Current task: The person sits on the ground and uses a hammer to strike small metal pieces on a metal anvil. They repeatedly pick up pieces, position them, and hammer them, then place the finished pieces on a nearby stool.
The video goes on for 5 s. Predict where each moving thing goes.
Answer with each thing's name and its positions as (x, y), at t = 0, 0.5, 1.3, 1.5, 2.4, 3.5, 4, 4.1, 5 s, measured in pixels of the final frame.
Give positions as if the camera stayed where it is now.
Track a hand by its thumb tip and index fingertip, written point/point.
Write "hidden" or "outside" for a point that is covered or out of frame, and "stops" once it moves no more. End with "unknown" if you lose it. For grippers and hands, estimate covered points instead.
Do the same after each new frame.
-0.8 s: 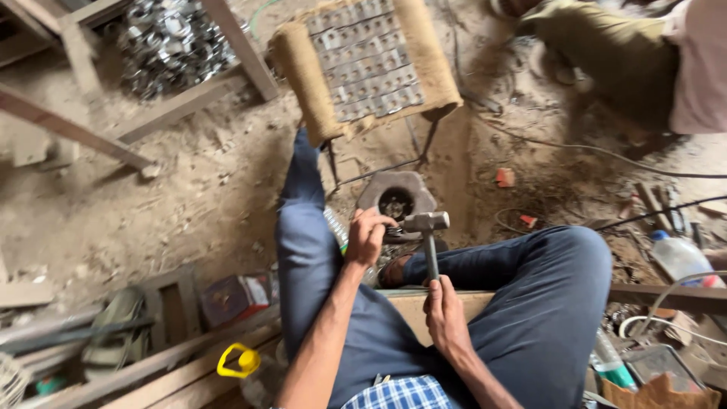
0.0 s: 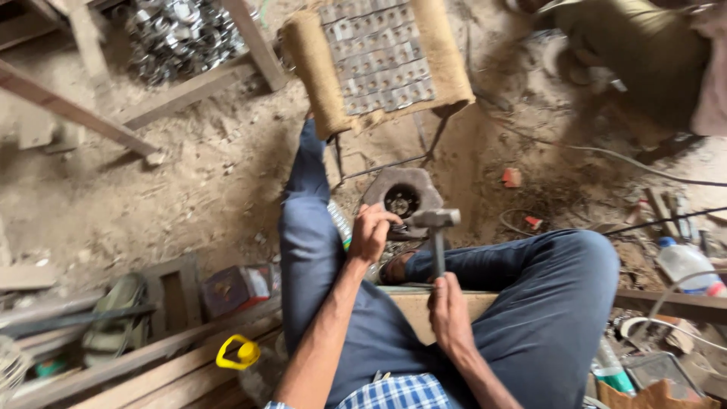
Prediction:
metal hammer: (437, 245) (429, 249) (440, 245) (440, 245) (440, 241) (405, 194) (407, 194) (415, 198) (417, 226)
small metal plate with a hole: (395, 224) (394, 223) (362, 217) (362, 222) (381, 174) (341, 204) (380, 189) (382, 193) (365, 187)
left hand: (386, 222)/(397, 224) (382, 221)/(394, 225) (379, 216)/(371, 210) (384, 222)/(372, 212) (397, 170)/(391, 162) (345, 197)/(351, 190) (383, 195)/(381, 164) (387, 195)/(381, 167) (374, 181)/(365, 170)
right hand: (440, 278)/(433, 289) (433, 280)/(423, 289) (444, 272)/(431, 282) (444, 271)/(431, 280) (443, 268)/(431, 277) (419, 232)/(412, 194) (420, 229)/(419, 193) (425, 236)/(430, 200) (427, 260)/(430, 225)

